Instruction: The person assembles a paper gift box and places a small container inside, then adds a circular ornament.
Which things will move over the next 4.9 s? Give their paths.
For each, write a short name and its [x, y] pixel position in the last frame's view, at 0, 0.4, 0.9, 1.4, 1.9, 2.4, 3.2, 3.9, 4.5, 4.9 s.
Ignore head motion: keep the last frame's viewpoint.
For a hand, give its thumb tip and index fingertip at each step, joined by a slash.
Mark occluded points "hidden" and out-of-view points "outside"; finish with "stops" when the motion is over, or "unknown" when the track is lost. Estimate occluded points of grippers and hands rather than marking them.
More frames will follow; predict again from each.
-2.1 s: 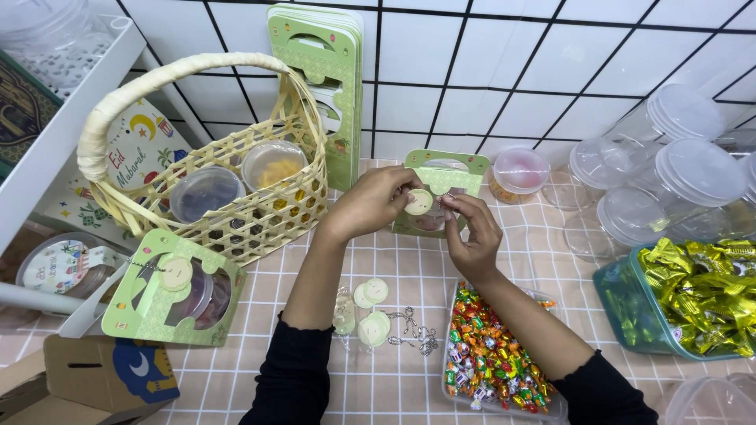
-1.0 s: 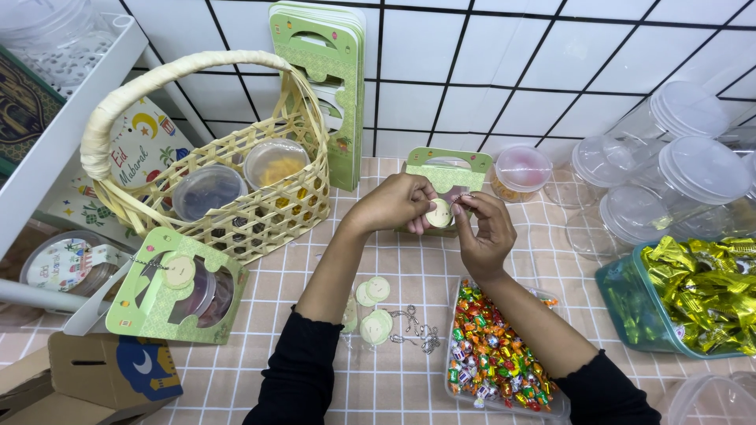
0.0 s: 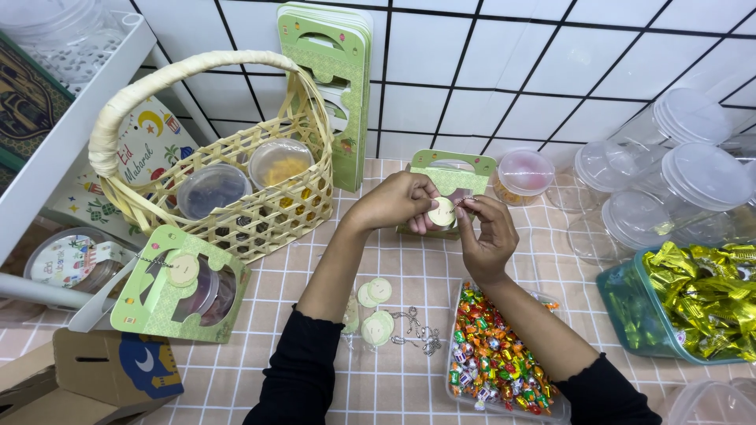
round cream tag with metal chain: [442, 211] [448, 201] [448, 208] [444, 206] [441, 199] [441, 203] [440, 207] [439, 199] [445, 186] [441, 187]
left hand: [432, 206]/[440, 206] [437, 199]/[445, 196] [441, 203]/[456, 199] [443, 199]/[445, 194] [435, 190]/[443, 185] [436, 201]/[445, 201] [434, 199]/[444, 199] [441, 179]/[449, 175] [442, 149]/[463, 148] [444, 150]/[452, 150]
right hand: [460, 208]/[468, 200] [461, 207]/[467, 198] [464, 208]/[468, 199] [462, 206]/[463, 197] [467, 204]/[462, 195] [474, 218]/[463, 213] [471, 207]/[470, 198] [454, 176]/[452, 175] [452, 166]/[449, 166] [447, 167]/[446, 165]

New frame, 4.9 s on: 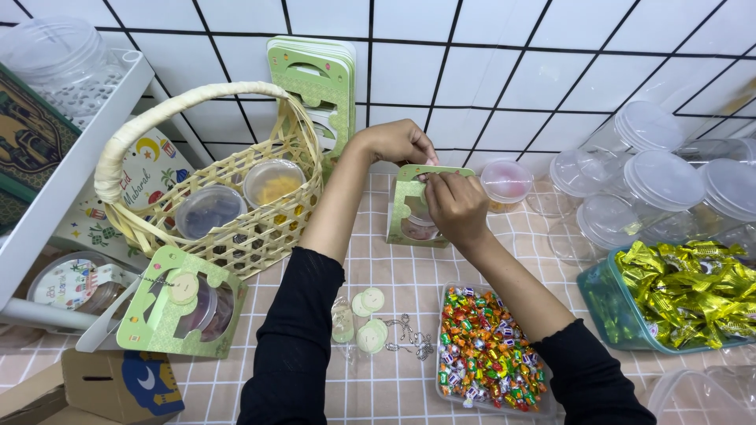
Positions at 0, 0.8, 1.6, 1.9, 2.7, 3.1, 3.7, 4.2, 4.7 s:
round cream tag with metal chain: [426, 196] [432, 187] [439, 180] [437, 180] [435, 188] stops
left hand: [428, 162]/[435, 162] [437, 159]/[444, 154] [442, 169]/[451, 156] [438, 164]/[444, 157] [437, 162]/[441, 156] [435, 164]/[438, 158] stops
right hand: [431, 178]/[429, 176] [446, 169]/[444, 168] [444, 164]/[448, 158] [448, 160]/[452, 151] [452, 160]/[455, 155] [428, 205]/[439, 203] [428, 191]/[434, 187] [435, 185]/[437, 186] [448, 186]/[444, 181]

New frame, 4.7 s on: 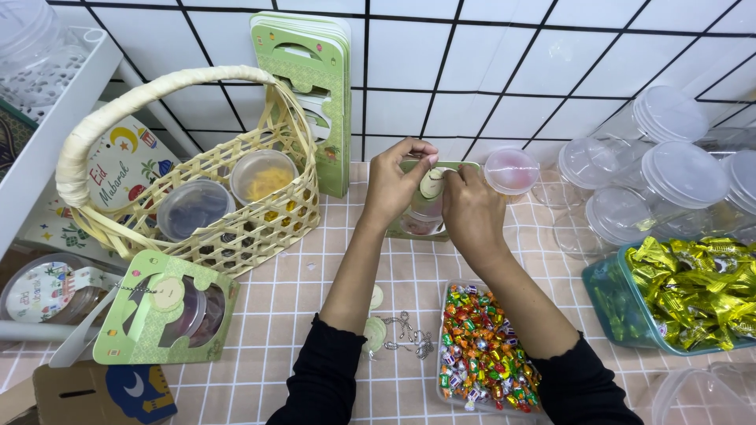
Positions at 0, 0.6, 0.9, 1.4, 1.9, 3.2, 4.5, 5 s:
round cream tag with metal chain: [431, 184] [438, 172] [438, 174] [439, 174] [442, 178] stops
left hand: [436, 159]/[438, 152] [435, 157]/[440, 147] [436, 158]/[442, 148] [436, 159]/[442, 149] [442, 165]/[448, 150] [441, 165]/[446, 155] [443, 162]/[452, 157] [442, 162]/[454, 163]
right hand: [451, 181]/[447, 176] [461, 163]/[463, 163] [452, 169]/[446, 163] [457, 163]/[458, 151] [452, 160]/[453, 154] [447, 166]/[449, 157] [459, 167]/[457, 168] [461, 167]/[462, 168]

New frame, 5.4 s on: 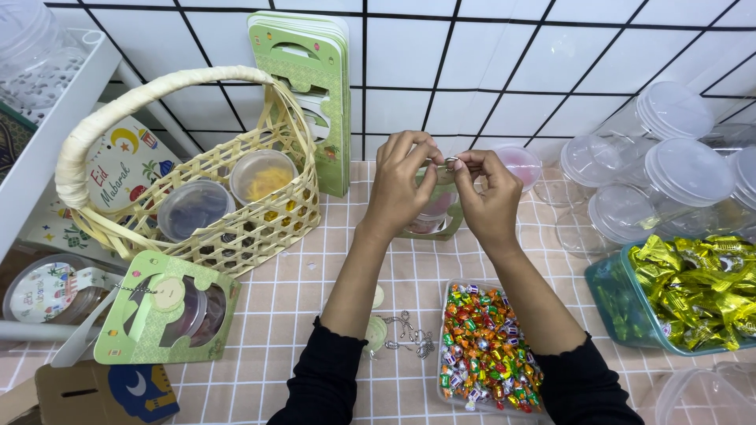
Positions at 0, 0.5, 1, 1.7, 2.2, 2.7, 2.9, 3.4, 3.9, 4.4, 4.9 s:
round cream tag with metal chain: [444, 176] [446, 180] [450, 181] [449, 179] [449, 180] [447, 184] [444, 185] [438, 187] [433, 185] [435, 191] [436, 196]
left hand: [433, 164]/[440, 163] [448, 165]/[451, 156] [451, 177]/[448, 172] [448, 180]/[445, 169] [444, 170]/[442, 162] [436, 165]/[437, 158] [434, 166]/[436, 158] [438, 174]/[441, 161] [420, 172]/[426, 158] [420, 170]/[427, 173] [427, 191]/[429, 180]
right hand: [460, 161]/[457, 159] [454, 166]/[461, 147] [463, 158]/[470, 149] [460, 158]/[463, 150] [464, 159]/[461, 155] [468, 165]/[445, 152] [465, 164]/[455, 150] [446, 162]/[444, 162] [455, 160]/[448, 155] [456, 161]/[451, 162] [446, 177]/[446, 165]

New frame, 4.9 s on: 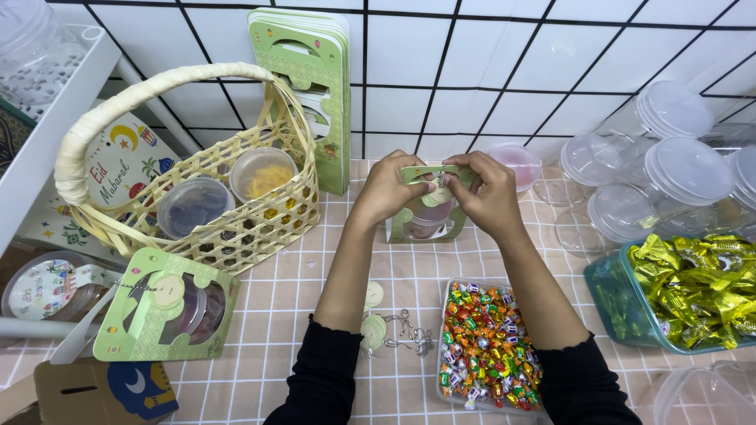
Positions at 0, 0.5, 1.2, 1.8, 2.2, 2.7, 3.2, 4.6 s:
green paper gift box with small container inside: [428, 205] [427, 205] [425, 203] [423, 204] [423, 206] [422, 205] [423, 205] [385, 214]
round cream tag with metal chain: [436, 194] [438, 193] [432, 194] [428, 197] [425, 197] [426, 198] [427, 197] [386, 205]
left hand: [427, 189]/[429, 178] [433, 189]/[431, 179] [417, 162]/[423, 169] [409, 162]/[415, 166] [421, 169]/[424, 167] [417, 162]/[417, 168] [397, 185]/[393, 179] [372, 184]/[381, 182]
right hand: [446, 175]/[446, 162] [446, 169]/[445, 162] [450, 162]/[447, 167] [432, 190]/[439, 171] [441, 174]/[446, 157] [447, 158]/[448, 176] [448, 190]/[459, 183] [402, 186]/[400, 188]

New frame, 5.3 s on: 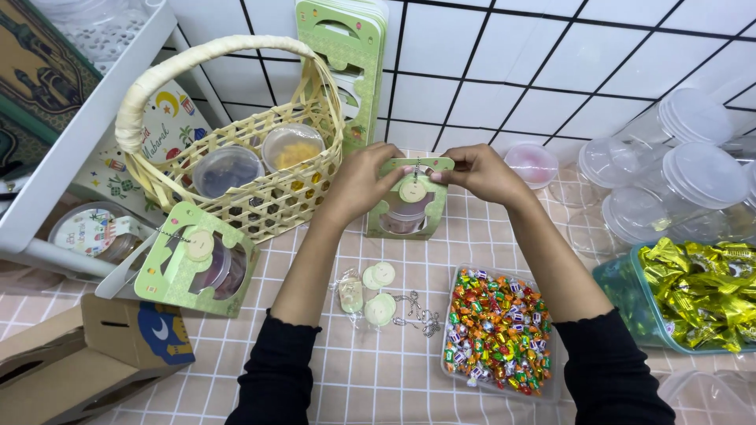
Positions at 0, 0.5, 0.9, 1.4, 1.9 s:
green paper gift box with small container inside: [406, 199] [405, 199] [332, 240] [263, 280] [266, 272]
round cream tag with metal chain: [412, 190] [410, 190] [332, 232] [263, 272] [268, 269]
left hand: [403, 169]/[405, 164] [430, 168]/[429, 165] [343, 205]/[336, 218] [253, 237]/[243, 242] [472, 146]/[471, 149]
right hand: [437, 179]/[431, 171] [437, 201]/[431, 175] [408, 220]/[397, 194] [389, 237]/[379, 212] [426, 214]/[425, 197]

